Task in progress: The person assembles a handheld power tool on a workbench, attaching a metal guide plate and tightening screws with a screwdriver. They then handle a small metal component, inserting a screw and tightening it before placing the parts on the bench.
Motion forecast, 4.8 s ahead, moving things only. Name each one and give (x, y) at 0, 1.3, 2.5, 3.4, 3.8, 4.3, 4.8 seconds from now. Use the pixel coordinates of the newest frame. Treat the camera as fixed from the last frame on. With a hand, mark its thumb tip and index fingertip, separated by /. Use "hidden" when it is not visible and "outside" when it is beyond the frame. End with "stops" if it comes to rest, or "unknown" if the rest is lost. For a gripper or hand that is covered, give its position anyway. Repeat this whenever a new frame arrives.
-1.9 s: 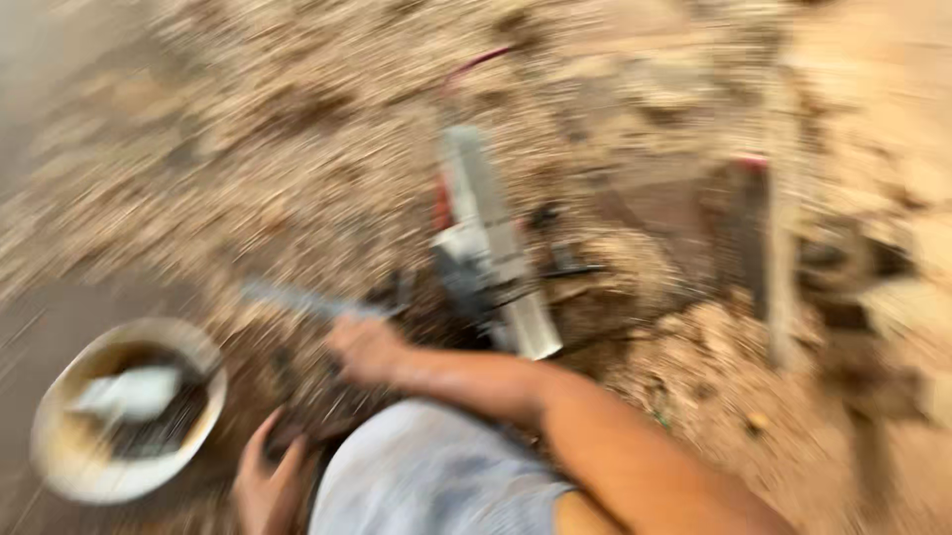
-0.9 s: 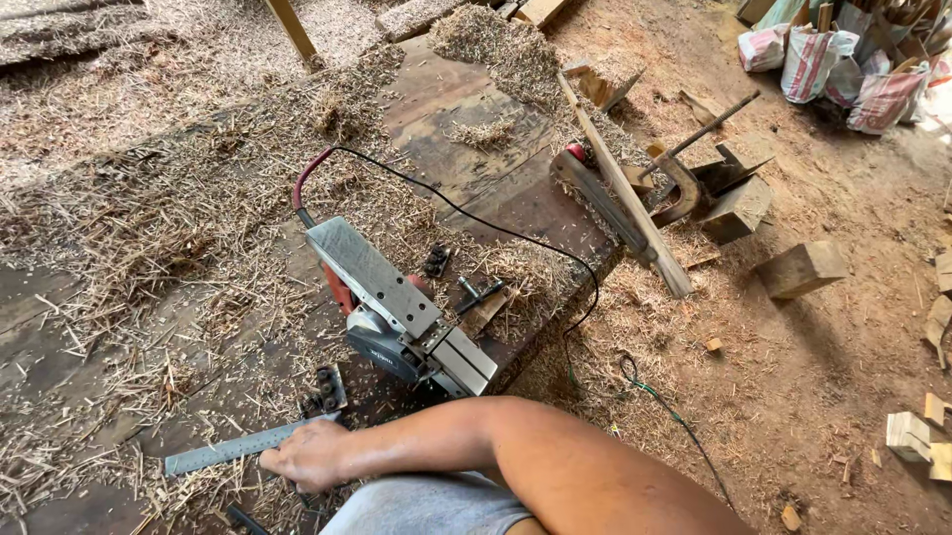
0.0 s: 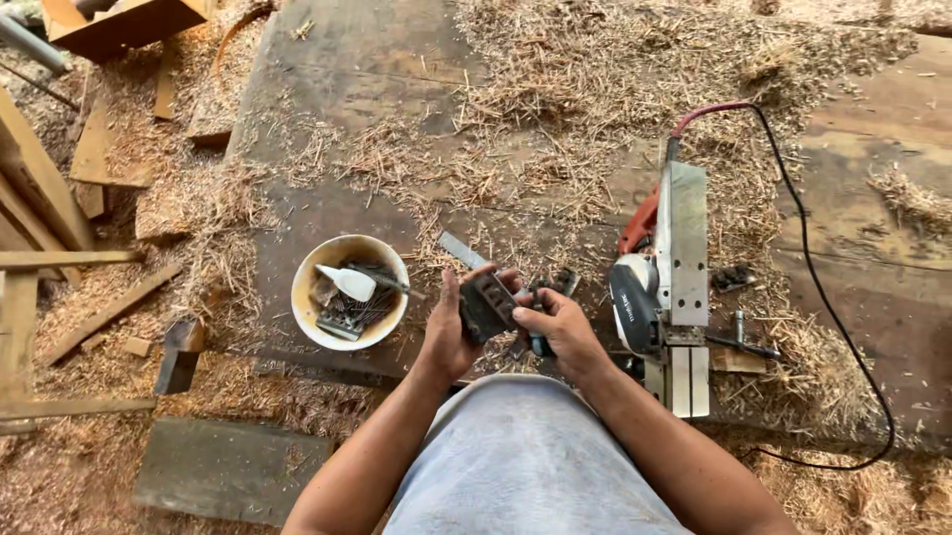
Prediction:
dark metal blade-setting block: (486, 305) (480, 328) (489, 337) (481, 395) stops
dark-handled screwdriver: (538, 330) (538, 344) (540, 361) (538, 414) stops
left hand: (440, 276)/(489, 266) (461, 283)/(493, 305) (495, 335)/(507, 327) (496, 411)/(499, 386) (490, 406)/(495, 386) (491, 402)/(496, 386) (492, 361)/(500, 372)
right hand: (517, 312)/(520, 304) (517, 359)/(515, 309) (530, 372)/(514, 367) (528, 429)/(507, 412) (527, 429)/(507, 407) (526, 433)/(515, 413) (534, 406)/(522, 375)

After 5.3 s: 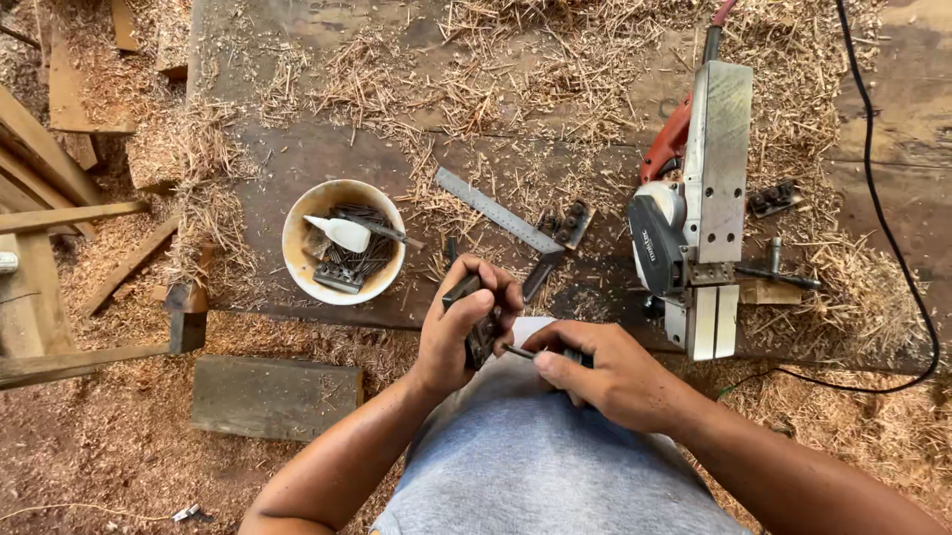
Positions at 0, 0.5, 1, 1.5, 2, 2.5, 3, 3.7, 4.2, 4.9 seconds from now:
dark metal blade-setting block: (474, 317) (477, 326) (479, 320) (469, 335) (471, 331) hidden hidden (509, 429) (491, 375) (495, 318)
dark-handled screwdriver: (553, 358) (550, 349) (551, 352) (542, 361) hidden hidden hidden (570, 412) (558, 373) (542, 319)
left hand: (483, 296)/(488, 281) (491, 309)/(498, 294) (507, 324)/(501, 303) (498, 342)/(494, 318) (492, 341)/(490, 312) (472, 286)/(458, 249) (509, 286)/(489, 244) (535, 428)/(512, 408) (522, 376)/(508, 362) (487, 275)/(495, 274)
right hand: (540, 362)/(524, 354) (538, 351)/(519, 354) (534, 361)/(530, 355) (515, 374)/(509, 362) (425, 288)/(432, 269) (436, 274)/(432, 270) (453, 318)/(448, 314) (562, 428)/(554, 423) (559, 407)/(559, 394) (552, 306)/(575, 302)

